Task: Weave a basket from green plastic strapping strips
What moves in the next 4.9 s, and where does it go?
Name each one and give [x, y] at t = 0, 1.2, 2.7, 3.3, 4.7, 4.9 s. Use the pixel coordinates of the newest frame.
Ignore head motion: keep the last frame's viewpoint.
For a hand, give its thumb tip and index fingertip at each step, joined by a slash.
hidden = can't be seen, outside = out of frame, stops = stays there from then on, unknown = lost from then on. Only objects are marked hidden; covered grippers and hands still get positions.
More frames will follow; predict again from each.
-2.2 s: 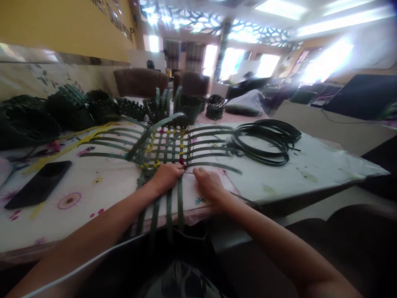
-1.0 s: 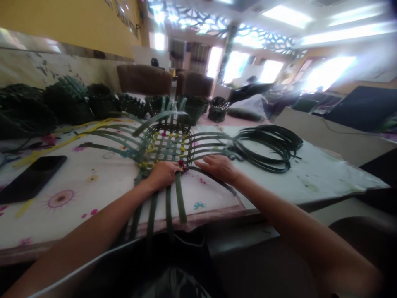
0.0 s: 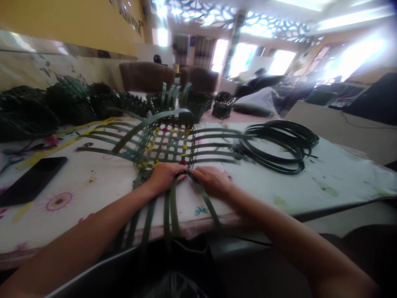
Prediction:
thin green weaving strip: [248, 238] [239, 233] hidden hidden hidden hidden
left hand: [186, 176]/[187, 171] [185, 175]/[192, 172] [191, 168]/[193, 158] [191, 170]/[194, 158] [168, 166]/[170, 155] [163, 164]/[161, 151]
right hand: [197, 178]/[195, 178] [200, 174]/[196, 176] [199, 170]/[187, 168] [197, 172]/[188, 169] [197, 174]/[191, 175] [197, 175]/[190, 175]

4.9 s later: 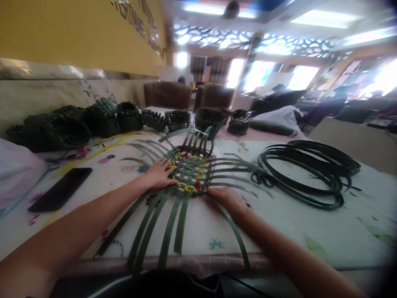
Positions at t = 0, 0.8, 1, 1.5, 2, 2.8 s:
right hand: [212, 198]/[204, 197] [200, 200]/[195, 196] [194, 200]/[190, 198] [195, 197]/[192, 198] [197, 197]/[195, 198] [197, 189]/[195, 192]

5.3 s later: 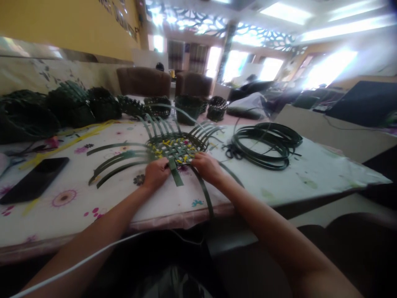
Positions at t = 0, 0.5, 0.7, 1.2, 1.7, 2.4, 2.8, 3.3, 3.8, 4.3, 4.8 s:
thin green weaving strip: [239, 120] [227, 127] [228, 126] [230, 128] [229, 129] [229, 127] [227, 127] [228, 129] [230, 134] [234, 158] [227, 156]
left hand: [171, 166]/[171, 170] [171, 166]/[172, 171] [173, 167]/[174, 171] [173, 166]/[169, 171] [174, 167]/[175, 167] [183, 159]/[186, 157] [184, 178]/[186, 164] [186, 178]/[189, 167] [188, 174]/[186, 168] [186, 171]/[188, 167] [187, 172]/[189, 170]
right hand: [194, 163]/[195, 168] [191, 167]/[187, 166] [191, 169]/[189, 169] [194, 166]/[194, 171] [190, 169]/[189, 170] [190, 172]/[192, 174] [190, 171]/[192, 175] [189, 173]/[193, 177] [189, 173]/[192, 175] [200, 168]/[199, 170] [198, 167]/[196, 170]

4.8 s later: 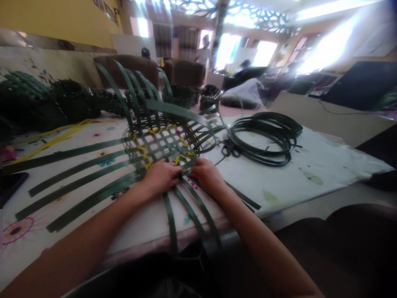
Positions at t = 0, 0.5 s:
right hand: [190, 173]/[188, 176] [194, 173]/[197, 179]

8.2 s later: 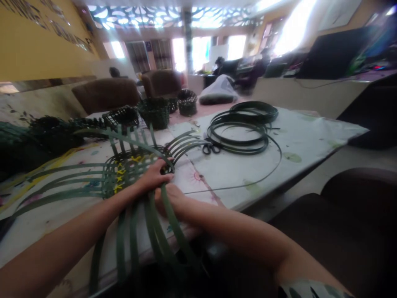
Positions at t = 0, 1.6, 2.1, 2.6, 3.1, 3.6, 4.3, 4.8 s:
partly woven green strapping basket: [136, 171] [133, 177] [131, 175] stops
thin green weaving strip: [261, 180] hidden hidden [247, 197] [280, 262] [194, 285] [199, 164] [199, 173]
left hand: [172, 175]/[174, 158] [143, 198]/[150, 194] [143, 194]/[148, 192] [144, 199]/[149, 195] [143, 200]/[150, 196] [143, 200]/[149, 197] stops

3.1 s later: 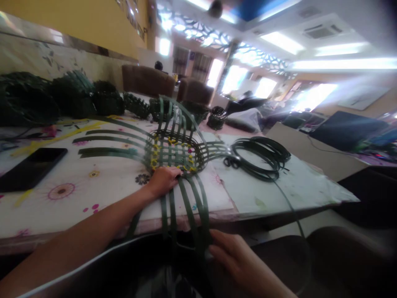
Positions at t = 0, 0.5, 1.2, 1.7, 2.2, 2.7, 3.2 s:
thin green weaving strip: [303, 236] [261, 222] [230, 168] [229, 175] [231, 178] stops
right hand: [207, 246]/[202, 253] [221, 252]/[217, 264] [235, 171]/[229, 168] [195, 178]/[192, 181] [194, 182]/[192, 182] [193, 179]/[192, 184] [192, 179]/[189, 182]

